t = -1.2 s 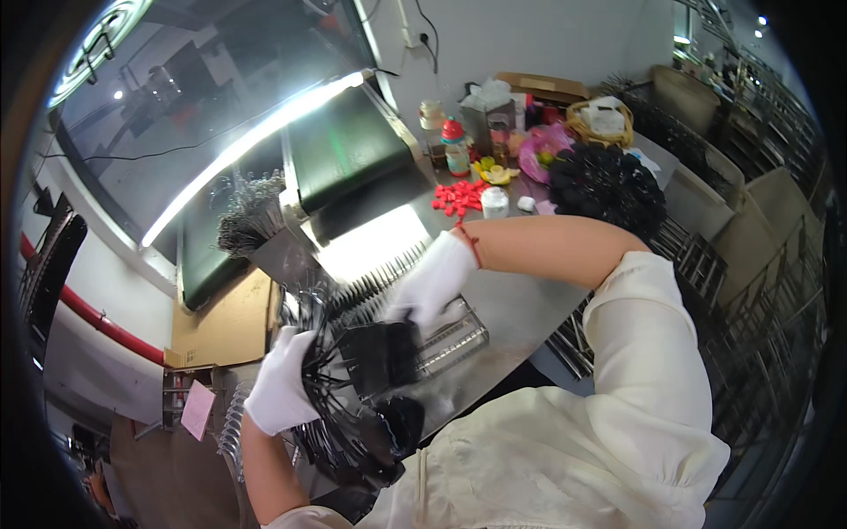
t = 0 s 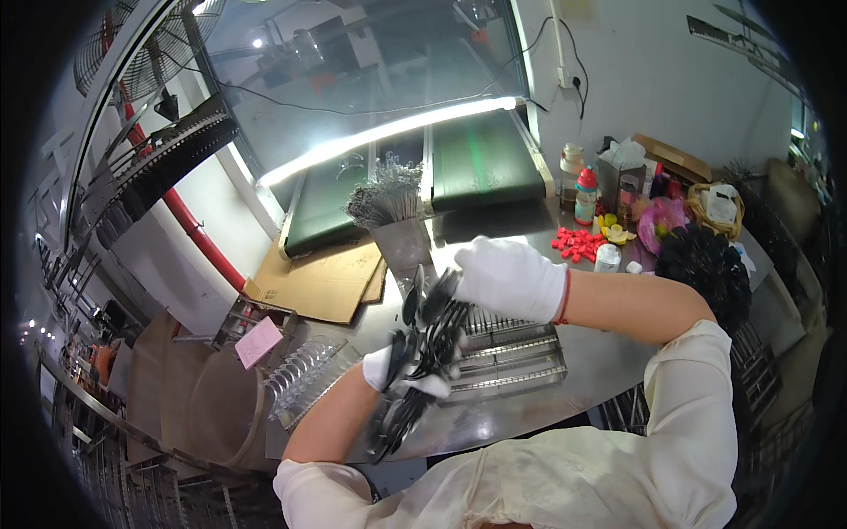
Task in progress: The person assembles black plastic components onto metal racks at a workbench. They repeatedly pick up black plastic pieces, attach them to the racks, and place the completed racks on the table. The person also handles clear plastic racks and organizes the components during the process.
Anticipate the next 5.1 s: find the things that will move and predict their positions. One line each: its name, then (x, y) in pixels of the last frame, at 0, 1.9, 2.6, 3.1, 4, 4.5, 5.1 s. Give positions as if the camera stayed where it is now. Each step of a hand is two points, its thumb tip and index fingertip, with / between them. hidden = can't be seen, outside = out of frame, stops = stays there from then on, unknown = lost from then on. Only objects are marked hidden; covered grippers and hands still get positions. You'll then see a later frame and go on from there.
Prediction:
black spoked lens holder wheel: (421, 354) (429, 336) (425, 311) (446, 311) (417, 305) (476, 308) (502, 319)
stack of dark lenses: (447, 283) (448, 324) (464, 342) (469, 353) (478, 368) (478, 364) hidden
left hand: (436, 357)/(456, 338) (423, 329)/(442, 302) (433, 304)/(444, 285) (463, 310)/(457, 283) (439, 303)/(430, 272) (508, 333)/(475, 272) (520, 336)/(506, 256)
right hand: (473, 296)/(462, 291) (453, 323)/(455, 307) (455, 348)/(451, 335) (460, 356)/(462, 343) (468, 379)/(464, 365) (468, 372)/(459, 364) (481, 384)/(475, 368)

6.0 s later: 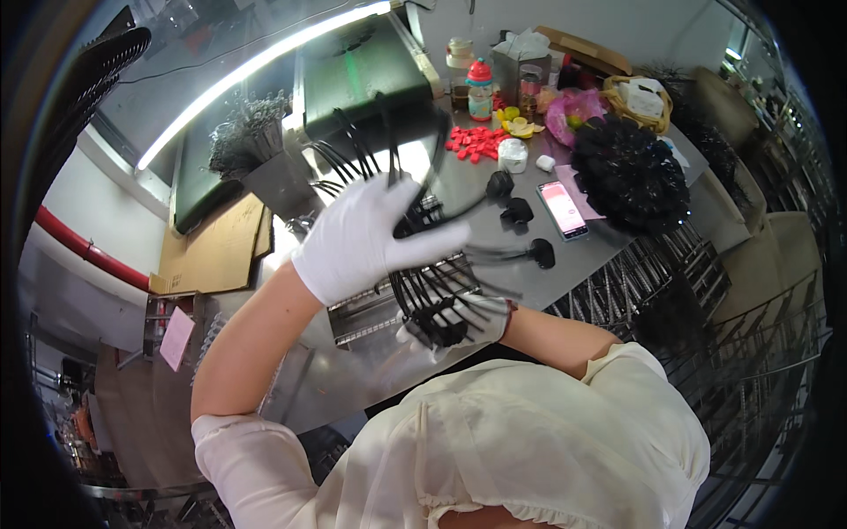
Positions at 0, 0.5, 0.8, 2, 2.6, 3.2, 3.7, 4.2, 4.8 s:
black spoked lens holder wheel: (413, 225) (218, 235) (697, 1) hidden hidden hidden hidden hidden hidden
stack of dark lenses: hidden (443, 315) (433, 326) (379, 330) (351, 283) (336, 314) (362, 295) (374, 293) (362, 296)
left hand: (391, 242)/(456, 234) (256, 184)/(250, 173) (536, 55)/(531, 39) (393, 349)/(400, 332) (321, 347)/(331, 336) (330, 355)/(333, 344) (315, 357)/(327, 350) (357, 323)/(356, 299) (322, 334)/(322, 317)
right hand: (424, 305)/(396, 323) (423, 322)/(414, 307) (409, 326)/(399, 316) (384, 344)/(366, 310) (363, 281)/(339, 262) (343, 327)/(324, 314) (380, 312)/(362, 290) (390, 303)/(370, 277) (383, 313)/(358, 282)

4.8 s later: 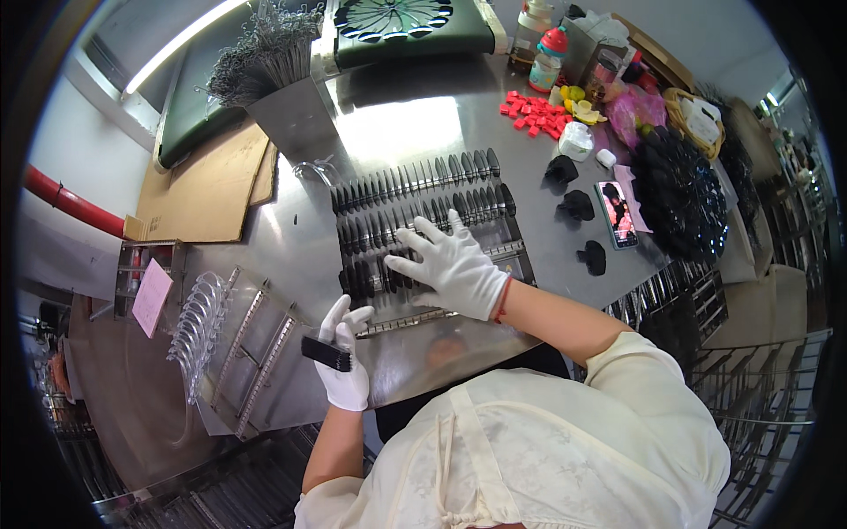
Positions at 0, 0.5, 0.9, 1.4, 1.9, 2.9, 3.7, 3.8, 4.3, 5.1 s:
slotted metal lens rack: (429, 238) (429, 238) (429, 238) (429, 238) (429, 238) (429, 238) (423, 231) (411, 241) (429, 235) (441, 247)
stack of dark lenses: (394, 274) (448, 337) (461, 256) (448, 266) (473, 254) (493, 247) hidden hidden hidden hidden
left hand: (346, 324)/(343, 297) (463, 351)/(470, 344) (422, 299)/(431, 254) (411, 320)/(413, 265) (423, 320)/(424, 262) (453, 288)/(461, 242) (466, 258)/(458, 193) (471, 245)/(460, 181) (453, 251)/(435, 185) (202, 90)/(200, 92)
right hand: (417, 298)/(392, 256) (453, 365)/(426, 321) (459, 277)/(450, 241) (453, 287)/(434, 268) (501, 276)/(488, 247) (510, 268)/(511, 224) (506, 284)/(511, 257) (503, 287)/(508, 262) (518, 294)/(524, 279) (541, 302)/(544, 283)

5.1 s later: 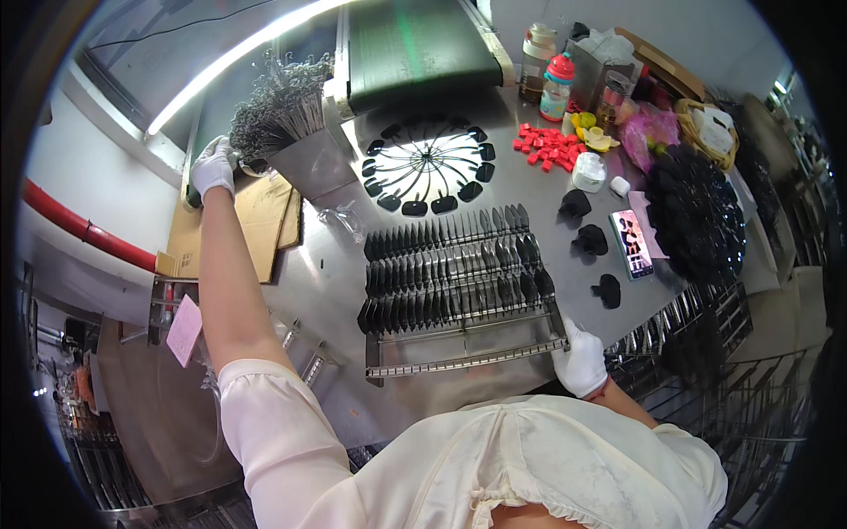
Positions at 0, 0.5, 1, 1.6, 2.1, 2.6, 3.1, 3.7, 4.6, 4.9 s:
slotted metal lens rack: (458, 288) (463, 288) (488, 299) (511, 305) (477, 309) (441, 292) (432, 287) (449, 291) stops
stack of dark lenses: (590, 241) (590, 241) (590, 241) (590, 241) (590, 241) (590, 241) (575, 241) (530, 285) (413, 376) (428, 383)
thin metal wire rod: (238, 148) (221, 354) (343, 374) (383, 363) (429, 341) (436, 316) hidden hidden hidden hidden
left hand: (226, 137)/(224, 139) (175, 340)/(188, 328) (250, 376)/(268, 373) (295, 360)/(309, 365) (340, 358)/(353, 358) (353, 322)/(364, 321) (368, 345)/(367, 328) (411, 352)/(419, 331) (436, 380)/(446, 368) (442, 392)/(455, 381)
right hand: (554, 338)/(557, 321) (554, 337)/(558, 312) (583, 335)/(580, 308) (609, 329)/(605, 304) (578, 337)/(578, 309) (528, 309)/(538, 301) (574, 242)/(573, 229) (525, 295)/(522, 280) (423, 400)/(398, 349) (433, 408)/(413, 361)

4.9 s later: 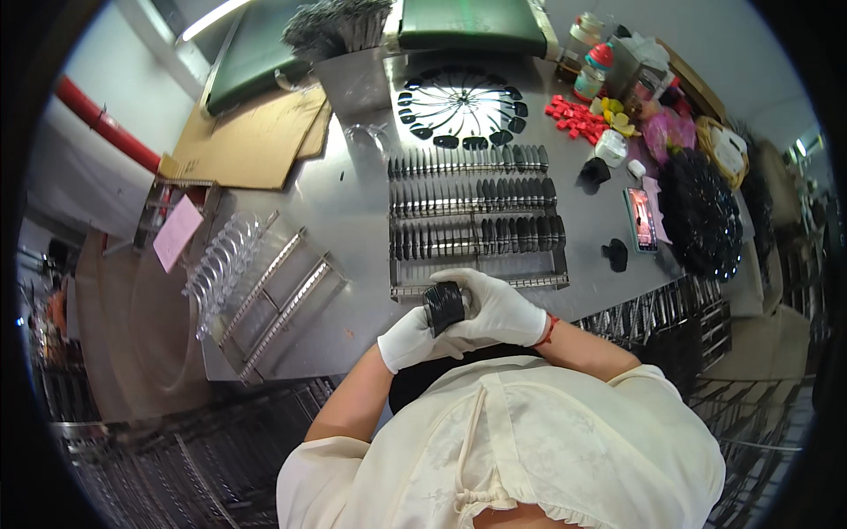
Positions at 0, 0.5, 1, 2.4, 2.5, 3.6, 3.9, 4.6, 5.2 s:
stack of dark lenses: (445, 305) (418, 285) (431, 297) (511, 278) (506, 281) (502, 288) (511, 286) (524, 280) (549, 279)
left hand: (453, 322)/(467, 312) (379, 305)/(393, 297) (383, 291)/(395, 285) (446, 318)/(432, 273) (438, 311)/(419, 259) (442, 303)/(423, 251) (430, 304)/(411, 257) (417, 299)/(394, 257) (514, 321)/(527, 270)
right hand: (448, 332)/(434, 278) (420, 304)/(406, 268) (429, 312)/(413, 285) (504, 298)/(502, 259) (497, 297)/(495, 261) (498, 309)/(485, 290) (509, 306)/(499, 284) (521, 309)/(512, 286) (547, 302)/(552, 258)

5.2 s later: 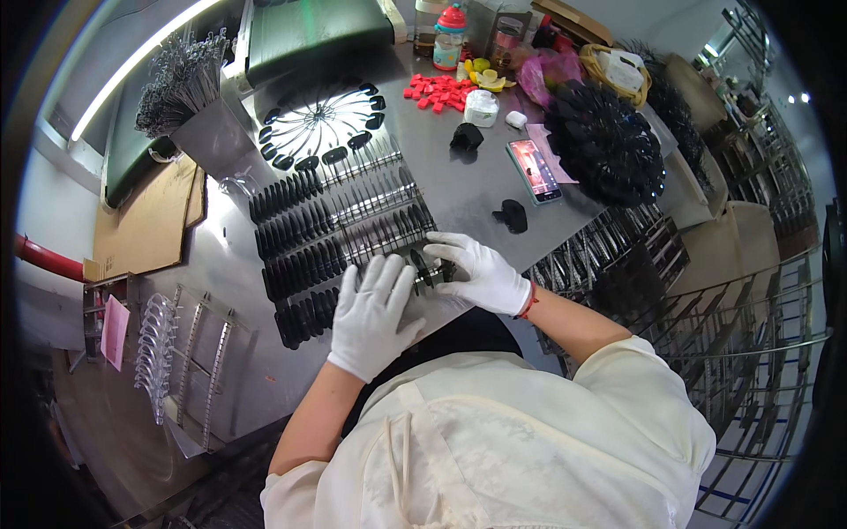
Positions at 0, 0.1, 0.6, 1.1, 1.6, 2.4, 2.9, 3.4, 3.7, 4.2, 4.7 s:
slotted metal lens rack: (347, 246) (347, 246) (347, 246) (339, 239) (337, 217) (360, 226) (365, 226) (381, 225) (382, 224) (355, 224) (342, 240)
thin metal wire rod: hidden hidden hidden hidden hidden (150, 77) (255, 325) (260, 320) (269, 303) (319, 284) (355, 298)
left hand: (412, 322)/(403, 269) (407, 317)/(404, 269) (430, 318)/(420, 262) (321, 355)/(280, 304) (363, 268)/(315, 207) (125, 74)/(126, 71) (200, 318)/(212, 316) (167, 307)/(180, 307) (190, 286)/(199, 290) (242, 307)/(257, 315) (269, 320)/(285, 319)
right hand: (443, 292)/(430, 247) (441, 293)/(428, 250) (454, 275)/(460, 220) (437, 268)/(437, 241) (441, 254)/(448, 250) (463, 258)/(468, 253) (471, 254)/(472, 240) (490, 250)/(491, 240) (495, 247)/(495, 237) (469, 243)/(470, 234) (440, 274)/(450, 264)

